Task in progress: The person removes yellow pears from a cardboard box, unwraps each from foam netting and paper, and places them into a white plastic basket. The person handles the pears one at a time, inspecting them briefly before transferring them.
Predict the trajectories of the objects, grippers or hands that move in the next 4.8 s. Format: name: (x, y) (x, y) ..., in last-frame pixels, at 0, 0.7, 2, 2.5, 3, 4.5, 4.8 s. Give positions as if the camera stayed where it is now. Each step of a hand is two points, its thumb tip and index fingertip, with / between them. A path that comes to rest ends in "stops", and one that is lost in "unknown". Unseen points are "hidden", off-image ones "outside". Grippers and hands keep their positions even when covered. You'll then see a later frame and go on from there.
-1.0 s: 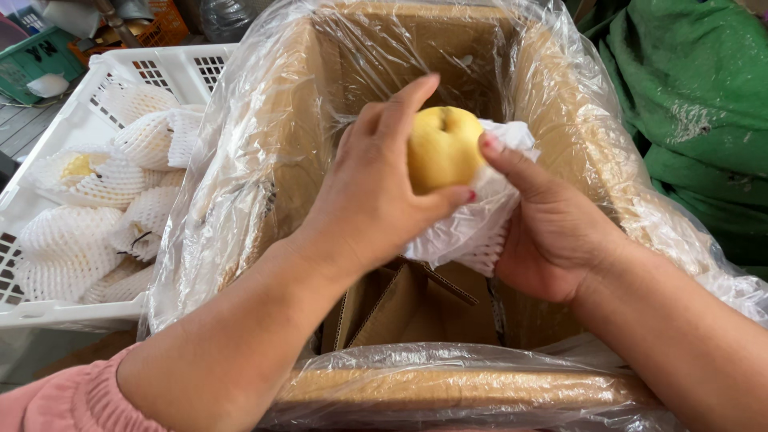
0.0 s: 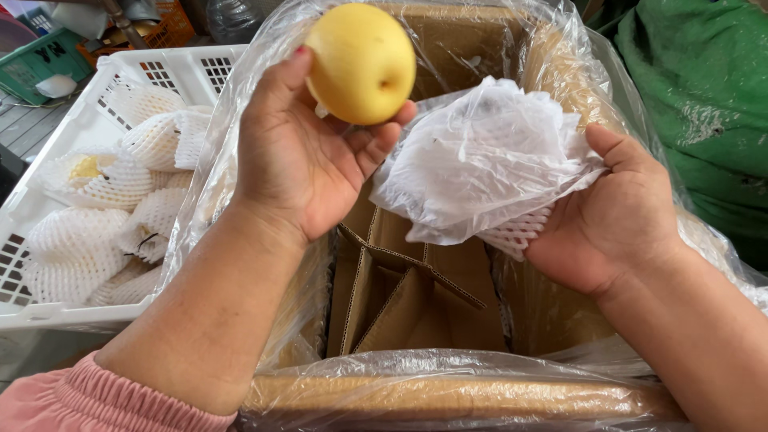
yellow pear: (360, 64) (374, 96) (568, 116) (485, 154) (515, 164) hidden hidden
white tissue and foam net wrapper: (486, 168) (487, 171) (418, 158) (413, 159) (515, 148) hidden hidden
left hand: (302, 49)/(358, 57) (370, 90)/(364, 44) (457, 182)/(467, 127) (364, 105)/(357, 75) (491, 154)/(470, 152) unknown
right hand: (586, 123)/(507, 120) (605, 110)/(512, 103) (681, 112)/(498, 90) (500, 186)/(459, 145) (479, 197)/(515, 91) unknown

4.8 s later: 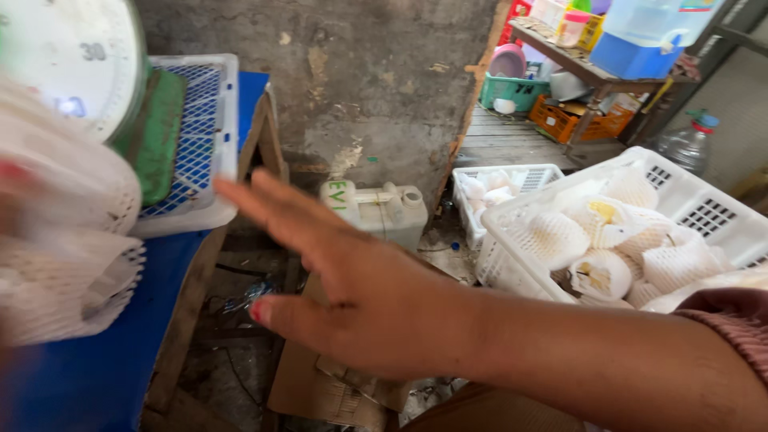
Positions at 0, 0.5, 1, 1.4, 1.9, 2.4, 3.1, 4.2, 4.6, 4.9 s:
left hand: (129, 216)/(45, 158) (215, 193)/(171, 158) (267, 209)/(238, 180) (434, 218)/(429, 170) outside outside outside outside outside outside
right hand: (276, 320)/(239, 184) (312, 323)/(268, 237) (357, 341)/(329, 255) (515, 330)/(506, 233) outside outside outside outside outside outside

